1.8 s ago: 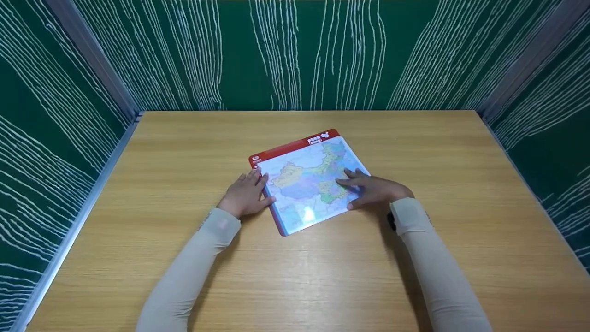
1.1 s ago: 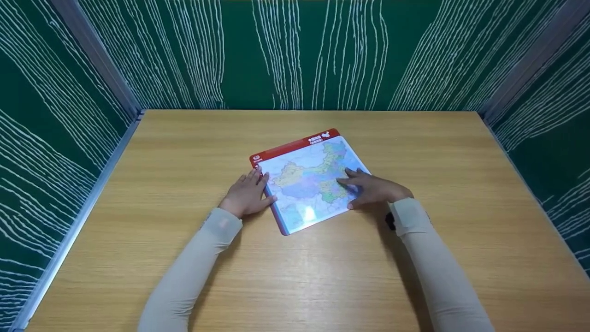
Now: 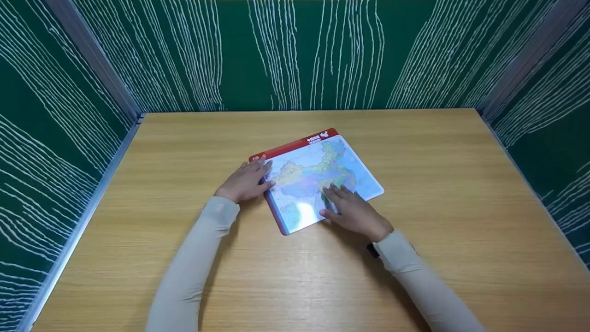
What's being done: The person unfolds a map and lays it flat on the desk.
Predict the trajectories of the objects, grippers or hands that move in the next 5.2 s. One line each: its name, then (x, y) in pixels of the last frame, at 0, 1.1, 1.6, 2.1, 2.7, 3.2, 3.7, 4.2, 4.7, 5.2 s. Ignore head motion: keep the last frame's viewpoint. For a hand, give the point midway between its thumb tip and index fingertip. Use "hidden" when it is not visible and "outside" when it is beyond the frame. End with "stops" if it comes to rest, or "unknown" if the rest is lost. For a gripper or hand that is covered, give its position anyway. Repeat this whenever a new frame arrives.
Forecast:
right hand: (333, 199) (320, 211) (320, 211) (322, 211) (325, 209) (329, 207) (332, 206) (334, 204) (338, 200) (339, 196)

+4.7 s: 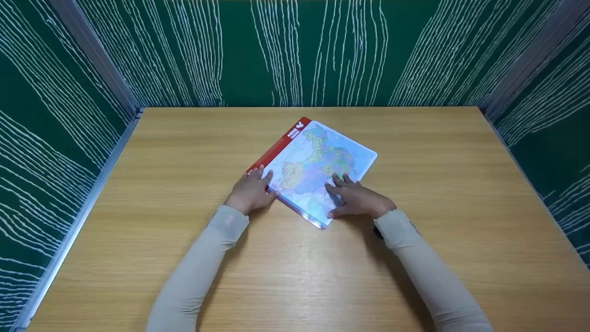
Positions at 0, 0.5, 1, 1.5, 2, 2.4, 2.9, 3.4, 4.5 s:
left hand: (288, 183) (289, 184) (290, 184) (290, 185) (290, 185) (286, 174) (285, 167) (287, 168) (286, 174)

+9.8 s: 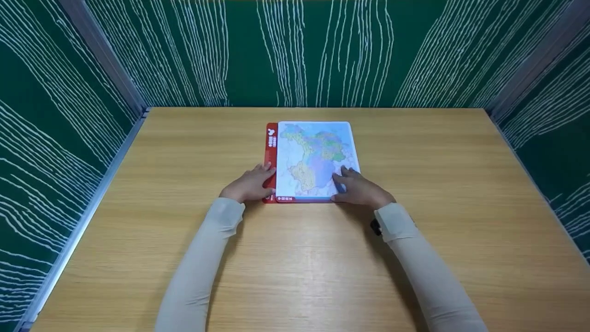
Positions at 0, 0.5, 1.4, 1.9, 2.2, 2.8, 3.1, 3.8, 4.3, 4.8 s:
left hand: (288, 178) (285, 161) (271, 157) (269, 158) (271, 160) (272, 161) (274, 162) (278, 162) stops
right hand: (344, 183) (356, 160) (375, 156) (370, 160) (368, 162) stops

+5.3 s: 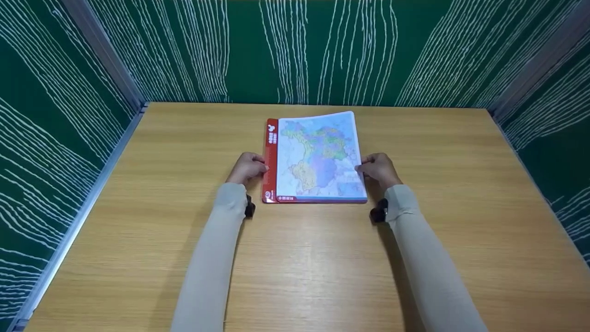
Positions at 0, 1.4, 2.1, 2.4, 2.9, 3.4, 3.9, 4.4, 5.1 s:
left hand: (278, 165) (276, 164) (274, 164) (273, 163) (270, 164) (268, 164) (263, 164) (258, 163) (251, 164)
right hand: (370, 165) (371, 163) (373, 163) (374, 164) (376, 164) (379, 164) (379, 164) (382, 164) (386, 164)

